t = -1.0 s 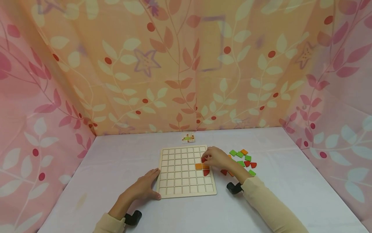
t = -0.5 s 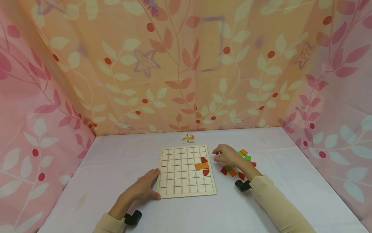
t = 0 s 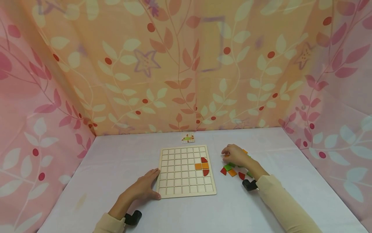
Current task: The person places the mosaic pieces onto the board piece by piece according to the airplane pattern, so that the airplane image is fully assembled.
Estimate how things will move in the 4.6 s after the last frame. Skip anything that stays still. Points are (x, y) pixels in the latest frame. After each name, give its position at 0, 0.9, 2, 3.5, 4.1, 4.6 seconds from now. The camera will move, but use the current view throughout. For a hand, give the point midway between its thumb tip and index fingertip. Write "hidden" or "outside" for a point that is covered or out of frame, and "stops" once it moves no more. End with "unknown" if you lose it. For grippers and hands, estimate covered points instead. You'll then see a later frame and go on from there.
orange square tile: hidden (228, 156) (223, 158) (201, 168) (199, 171) (199, 172)
right hand: (222, 158) (227, 160) (221, 160) (200, 171) (196, 174) (197, 175)

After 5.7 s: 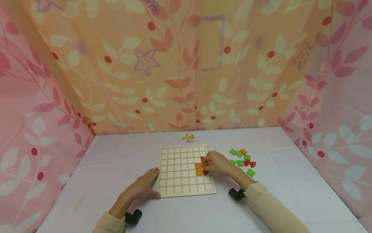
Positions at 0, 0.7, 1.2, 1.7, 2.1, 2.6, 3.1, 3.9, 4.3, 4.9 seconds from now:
green square tile: (233, 151) hidden hidden hidden (233, 151) (232, 152) (232, 150) (224, 151) (216, 153) (206, 156)
right hand: (202, 169) (215, 156) (223, 152) (230, 151) (231, 152) (232, 152) (232, 152) (223, 152) (214, 155) (205, 159)

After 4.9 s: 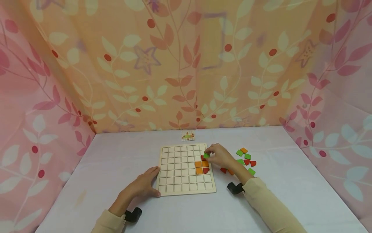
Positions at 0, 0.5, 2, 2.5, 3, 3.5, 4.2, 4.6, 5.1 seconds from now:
green square tile: (206, 155) (200, 158) (191, 164) stops
right hand: (205, 158) (197, 160) (189, 167) (189, 167) (197, 160) (212, 155) (229, 154) (239, 154) (246, 156)

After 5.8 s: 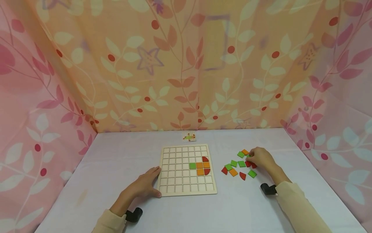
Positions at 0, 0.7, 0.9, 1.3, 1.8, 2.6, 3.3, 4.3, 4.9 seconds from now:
green square tile: (249, 157) (250, 157) (250, 157) (245, 157) (235, 159) (213, 162) (197, 167) (193, 172) (193, 171)
right hand: (249, 160) (250, 161) (249, 161) (245, 159) (234, 161) (211, 165) (195, 171) (191, 175) (192, 174)

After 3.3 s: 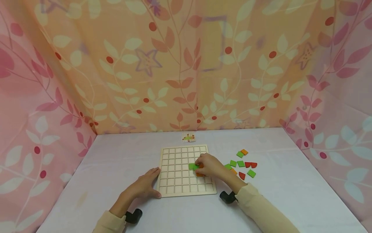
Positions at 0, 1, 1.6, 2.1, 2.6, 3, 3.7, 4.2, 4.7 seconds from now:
right hand: (194, 171) (190, 175) (191, 175) (196, 169) (219, 158) (231, 163) stops

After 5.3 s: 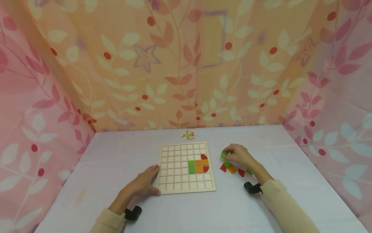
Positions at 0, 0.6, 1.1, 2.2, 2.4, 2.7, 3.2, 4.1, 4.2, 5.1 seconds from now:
green square tile: (224, 155) (214, 153) (206, 153) (188, 159) (186, 162) stops
right hand: (223, 156) (212, 155) (205, 155) (186, 162) (184, 164) (183, 165) (183, 166) (207, 161) (210, 160) (233, 158)

